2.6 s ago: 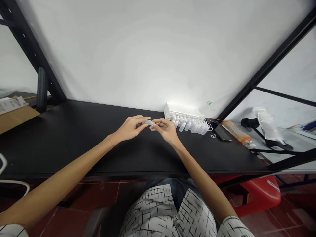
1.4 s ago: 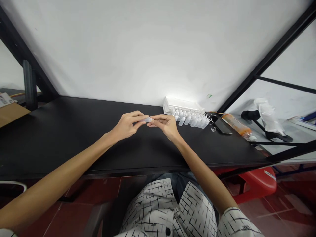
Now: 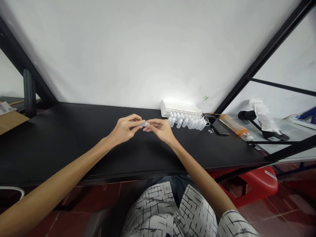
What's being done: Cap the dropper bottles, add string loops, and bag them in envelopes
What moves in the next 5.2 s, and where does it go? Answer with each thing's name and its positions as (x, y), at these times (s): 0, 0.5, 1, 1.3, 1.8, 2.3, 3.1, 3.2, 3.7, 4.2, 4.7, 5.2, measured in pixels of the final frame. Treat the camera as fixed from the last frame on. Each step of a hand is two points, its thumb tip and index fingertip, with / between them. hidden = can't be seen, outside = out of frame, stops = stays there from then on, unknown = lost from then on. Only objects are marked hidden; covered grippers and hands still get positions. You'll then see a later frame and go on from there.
small translucent dropper bottle: (142, 124) (142, 125) (135, 116) (132, 115) (134, 116) (138, 123) (138, 121) (136, 116) (127, 114) (131, 120) (135, 122) (135, 124)
thin white string loop: hidden hidden (141, 117) (136, 117) (137, 117) (139, 116) (142, 116) (143, 116) (134, 109) (135, 129) (137, 131) (136, 133)
white dropper cap: hidden hidden (128, 133) (128, 133) (128, 133) (128, 133) (128, 133) (128, 133) (134, 124) (142, 116) (139, 120) (138, 123)
left hand: (143, 125)/(147, 123) (143, 125)/(147, 123) (139, 115)/(138, 117) (135, 109)/(137, 115) (137, 111)/(139, 116) (141, 118)/(139, 121) (140, 119)/(141, 119) (137, 115)/(140, 114) (128, 110)/(131, 114) (141, 122)/(136, 123) (142, 125)/(141, 126) (141, 126)/(141, 127)
right hand: (145, 125)/(145, 123) (145, 123)/(145, 123) (143, 120)/(141, 121) (138, 121)/(135, 123) (139, 122)/(136, 124) (142, 122)/(141, 120) (142, 119)/(142, 119) (148, 114)/(144, 115) (129, 133)/(128, 132) (142, 116)/(143, 117) (140, 121)/(139, 118) (139, 120)/(141, 125)

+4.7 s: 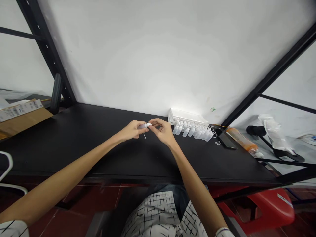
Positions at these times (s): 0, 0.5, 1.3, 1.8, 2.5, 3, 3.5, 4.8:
small translucent dropper bottle: (144, 126) (144, 128) (144, 129) (144, 129) (144, 129) (141, 122) (140, 120) (147, 128)
thin white string loop: (145, 136) (144, 137) (144, 138) (145, 138) (144, 138) (146, 130) (146, 125) (152, 129)
white dropper cap: (150, 125) (148, 128) (148, 128) (148, 128) (148, 128) (145, 119) (144, 117) hidden
left hand: (151, 130)/(149, 130) (149, 130)/(149, 132) (149, 131)/(150, 132) (149, 131)/(148, 133) (149, 132)/(149, 133) (148, 124)/(145, 127) (148, 122)/(144, 124) (150, 125)/(149, 132)
right hand: (149, 126)/(148, 124) (148, 125)/(149, 130) (149, 126)/(150, 134) (148, 126)/(149, 133) (148, 127)/(149, 130) (150, 121)/(150, 126) (148, 124)/(149, 125) (153, 124)/(152, 126)

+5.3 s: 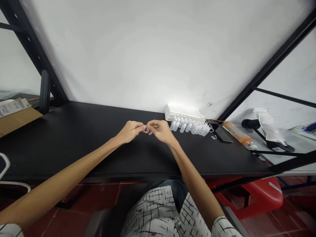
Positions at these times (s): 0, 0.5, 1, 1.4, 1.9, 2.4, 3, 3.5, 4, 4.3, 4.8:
small translucent dropper bottle: (144, 123) (145, 122) (161, 123) (168, 125) (172, 125) stops
thin white string loop: (147, 131) (151, 123) (164, 118) hidden hidden hidden hidden hidden hidden hidden hidden
white dropper cap: hidden (148, 121) (162, 121) (169, 122) (173, 122) stops
white padded envelope: hidden hidden hidden hidden hidden (186, 111) (188, 112) (188, 99) (140, 110) (131, 129) (128, 130)
left hand: (146, 126)/(142, 134) (147, 122)/(146, 127) (164, 124)/(160, 122) (172, 127)/(168, 125) (176, 129)/(172, 125) (168, 111)/(169, 108) (170, 113)/(170, 113) (168, 100)/(167, 102) (115, 106)/(118, 108) (118, 134)/(122, 120) (147, 139)/(149, 127)
right hand: (146, 127)/(146, 129) (158, 117)/(157, 114) (221, 125)/(215, 128) (218, 127)/(212, 130) (216, 127)/(210, 130) (213, 127)/(208, 130) (210, 129)/(206, 133) (210, 129)/(206, 134) (195, 121)/(192, 122) (177, 118)/(179, 117) (174, 118)/(174, 120)

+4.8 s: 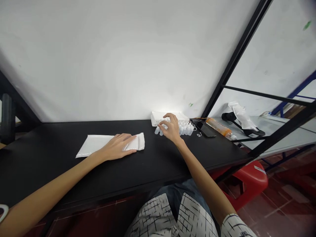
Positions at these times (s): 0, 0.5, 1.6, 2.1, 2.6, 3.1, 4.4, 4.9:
small translucent dropper bottle: (157, 130) (142, 135) hidden hidden hidden hidden hidden hidden
white padded envelope: (112, 145) (112, 146) (112, 147) (109, 151) (109, 150) (112, 121) (114, 122) (114, 122)
small translucent dropper bottle: (161, 132) hidden (150, 133) hidden hidden hidden hidden hidden
left hand: (135, 150)/(136, 137) (137, 143)/(135, 131) (137, 145)/(137, 135) (136, 157)/(137, 140) (127, 155)/(135, 143) (121, 120)/(121, 108) (157, 118)/(158, 114) (154, 112)/(154, 116)
right hand: (159, 124)/(159, 126) (145, 131)/(144, 134) (156, 124)/(155, 126) (139, 145)/(138, 146) (138, 146)/(135, 148) (158, 123)/(158, 131) (158, 130)/(159, 136) (158, 132)/(160, 139)

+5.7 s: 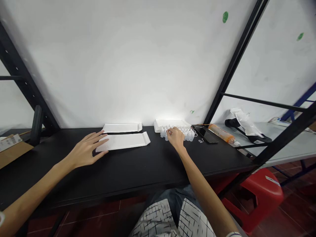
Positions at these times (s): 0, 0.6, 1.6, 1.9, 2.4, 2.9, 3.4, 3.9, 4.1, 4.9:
white padded envelope: (123, 141) (123, 146) (123, 147) (124, 147) (124, 148) (123, 147) (125, 147) (125, 147) (125, 147) (127, 140)
small translucent dropper bottle: (167, 136) (152, 138) hidden hidden hidden hidden hidden hidden hidden hidden
small translucent dropper bottle: hidden hidden hidden (171, 138) (154, 138) hidden hidden hidden hidden hidden
small translucent dropper bottle: (175, 135) (175, 135) (175, 135) (175, 135) (175, 135) (175, 135) (176, 135) (160, 139) (153, 140) hidden
left hand: (107, 150)/(111, 141) (140, 151)/(142, 140) (138, 144)/(140, 137) (140, 145)/(141, 138) (140, 146)/(143, 139) (140, 147)/(142, 140) (141, 156)/(142, 142) (135, 149)/(143, 140) (136, 149)/(143, 141) (135, 139)/(137, 134)
right hand: (168, 131)/(167, 133) (157, 135)/(157, 138) (169, 131)/(167, 129) (173, 132)/(171, 132) (157, 135)/(158, 136) (148, 143)/(145, 144) (178, 130)/(178, 129) (166, 132)/(166, 134) (159, 134)/(160, 136) (159, 130)/(158, 134)

